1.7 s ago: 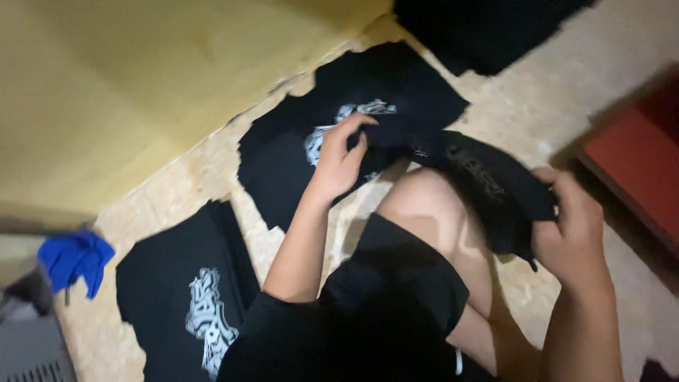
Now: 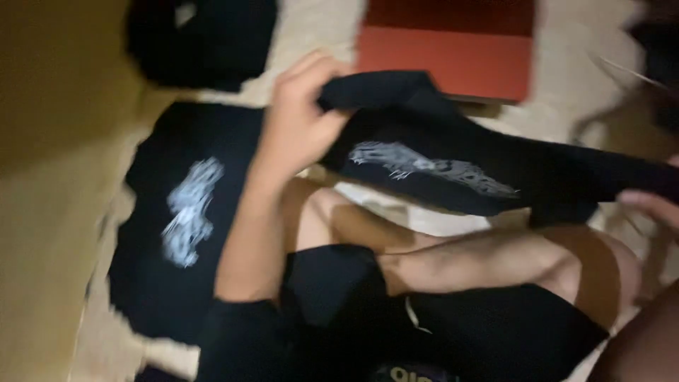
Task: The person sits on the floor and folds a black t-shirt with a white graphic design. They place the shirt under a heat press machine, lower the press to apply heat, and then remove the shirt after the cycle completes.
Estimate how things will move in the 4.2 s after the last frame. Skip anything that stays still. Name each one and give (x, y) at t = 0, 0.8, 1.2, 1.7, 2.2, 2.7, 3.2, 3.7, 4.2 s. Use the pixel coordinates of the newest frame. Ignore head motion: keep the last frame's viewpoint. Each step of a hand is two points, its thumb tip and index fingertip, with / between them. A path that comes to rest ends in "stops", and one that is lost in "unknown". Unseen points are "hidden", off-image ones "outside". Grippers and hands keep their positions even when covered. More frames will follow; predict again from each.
black shirt panel with white graphic: (435, 164) (474, 148) (468, 153) (470, 174) (438, 174) (457, 65) (450, 56) (445, 63) (441, 59)
left hand: (350, 96)/(357, 88) (336, 64)/(304, 51) (266, 81)/(271, 59) (254, 109)/(274, 90) (282, 138)/(283, 119) (307, 8)/outside outside (361, 55)/(353, 88) (335, 79)/(322, 61)
right hand: (623, 195)/(647, 181) outside outside outside (624, 193)/(613, 225) (665, 27)/(653, 42) outside (542, 86)/(540, 105) (513, 101)/(530, 80)

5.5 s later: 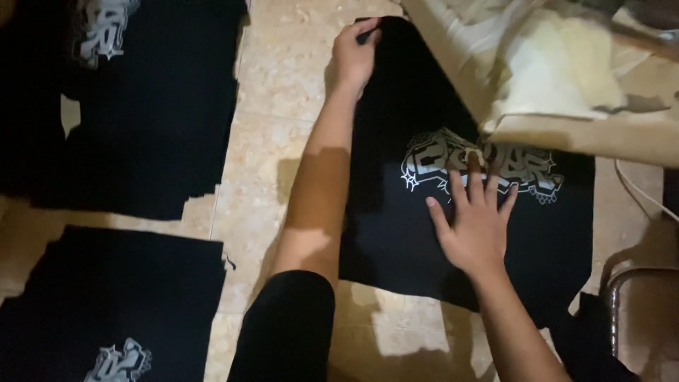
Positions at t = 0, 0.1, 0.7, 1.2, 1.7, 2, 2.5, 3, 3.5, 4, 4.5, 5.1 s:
black shirt panel with white graphic: (472, 191) (476, 187) (474, 193) (459, 191) (488, 210) (479, 205) (496, 210) (473, 200) (468, 195) (483, 207) (466, 207) (511, 225)
left hand: (377, 29)/(379, 21) (370, 27)/(374, 16) (359, 95)/(342, 90) (313, 173)/(312, 159) (381, 249)/(350, 211) (363, 278)/(332, 214) (412, 233)/(407, 197) (362, 201)/(337, 190) (372, 219)/(354, 209) (389, 231)/(369, 217) (330, 275)/(317, 248) (475, 258)/(478, 230)
right hand: (430, 200)/(451, 167) (430, 199)/(453, 166) (429, 199)/(449, 170) (526, 238)/(541, 210) (538, 292)/(552, 266) (531, 313)/(550, 273) (511, 248)/(527, 215) (542, 238)/(562, 213) (571, 235)/(555, 229) (585, 246)/(566, 240) (538, 312)/(543, 294) (525, 256)/(548, 221)

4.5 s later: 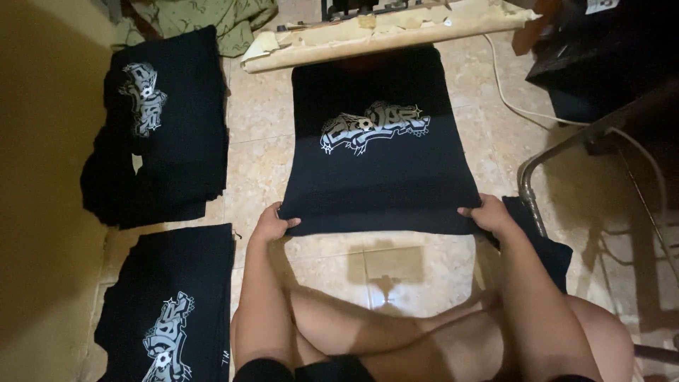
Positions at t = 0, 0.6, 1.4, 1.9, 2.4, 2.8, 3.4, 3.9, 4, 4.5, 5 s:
black shirt panel with white graphic: (377, 149) (373, 135) (378, 147) stops
plain black cloth: (541, 249) (541, 249) (541, 249) (505, 235) (457, 251) (372, 277) (407, 273) (396, 274) (382, 281) (472, 296) (405, 261)
left hand: (301, 222)/(291, 209) (364, 165)/(361, 147) (398, 224)/(405, 195) (515, 275)/(516, 264) (450, 247)/(457, 252) (340, 269)/(343, 250) (347, 300)/(330, 259) (397, 305)/(425, 286) (445, 321)/(465, 305) (319, 285)/(332, 272) (218, 250)/(225, 242)
right hand: (458, 211)/(466, 201) (391, 152)/(396, 126) (461, 208)/(466, 185) (527, 253)/(536, 243) (463, 233)/(448, 230) (390, 267)/(388, 264) (484, 277)/(492, 253) (487, 350)/(524, 245) (429, 349)/(434, 252) (609, 290)/(585, 273) (565, 233)/(591, 220)

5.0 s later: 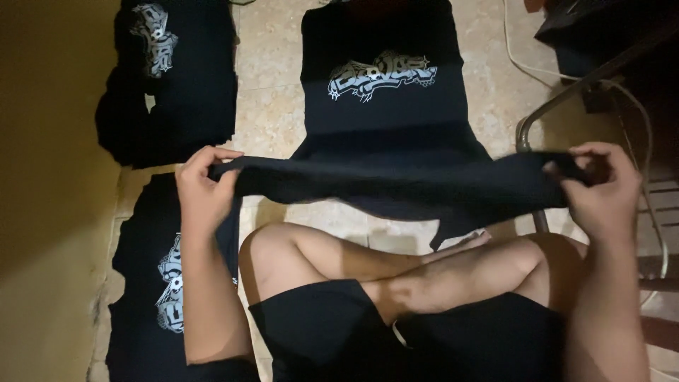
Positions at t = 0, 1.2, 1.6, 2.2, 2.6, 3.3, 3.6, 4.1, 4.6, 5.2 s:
plain black cloth: (403, 189) (388, 123) (380, 93) (379, 106) (385, 95) (370, 85) (358, 79) (364, 79) (366, 82) (352, 80)
left hand: (235, 166)/(241, 158) (281, 71)/(278, 60) (318, 66)/(305, 70) (301, 61)/(289, 59) (340, 91)/(334, 77) (305, 46)/(303, 34) (317, 24)/(322, 14) outside/(333, 5) (332, 8)/outside (325, 11)/outside
right hand: (550, 167)/(574, 153) (487, 46)/(498, 52) (419, 71)/(435, 61) (426, 54)/(438, 39) (346, 112)/(350, 92) (334, 77)/(342, 57) (317, 71)/(327, 49) stops

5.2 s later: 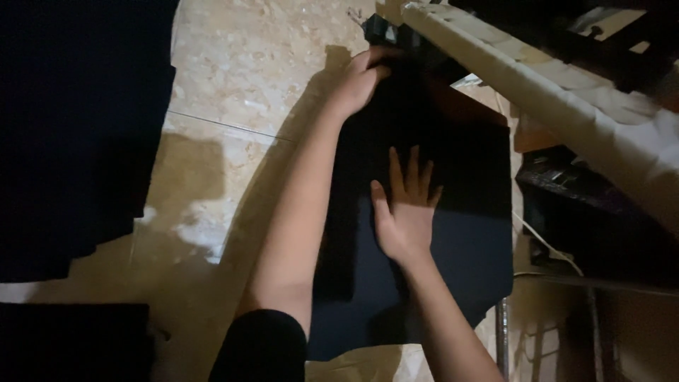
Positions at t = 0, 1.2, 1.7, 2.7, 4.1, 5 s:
plain black cloth: (414, 218) (452, 262) (482, 273) (435, 346) stops
orange heat press lid with handle: (562, 90) (562, 90) (562, 90) (562, 90) (454, 162) (390, 178)
left hand: (387, 70)/(400, 52) (402, 242)/(396, 201) (444, 280)/(443, 243) (357, 311)/(329, 308) outside (439, 298)/(432, 284)
right hand: (376, 184)/(394, 148) (433, 227)/(439, 204) (464, 273)/(467, 243) (576, 323)/(565, 317) outside (457, 363)/(465, 358)

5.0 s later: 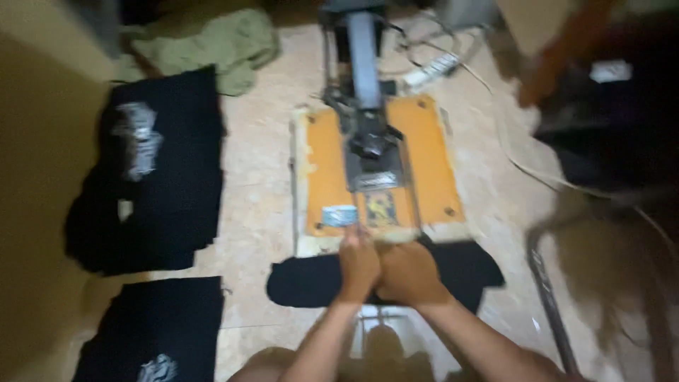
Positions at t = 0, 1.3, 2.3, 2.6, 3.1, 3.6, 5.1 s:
orange heat press lid with handle: (373, 170) (372, 152) (373, 161) (372, 157) stops
left hand: (365, 235)/(366, 229) (368, 215)/(361, 215) (367, 220)/(357, 222) (366, 218)/(356, 221) (365, 220)/(356, 222) (365, 221)/(359, 222) (358, 221)/(357, 221)
right hand: (375, 276)/(386, 274) (374, 257)/(378, 242) (370, 279)/(379, 248) (372, 272)/(380, 251) (373, 269)/(381, 253) (375, 266)/(381, 252) (380, 262)/(377, 246)

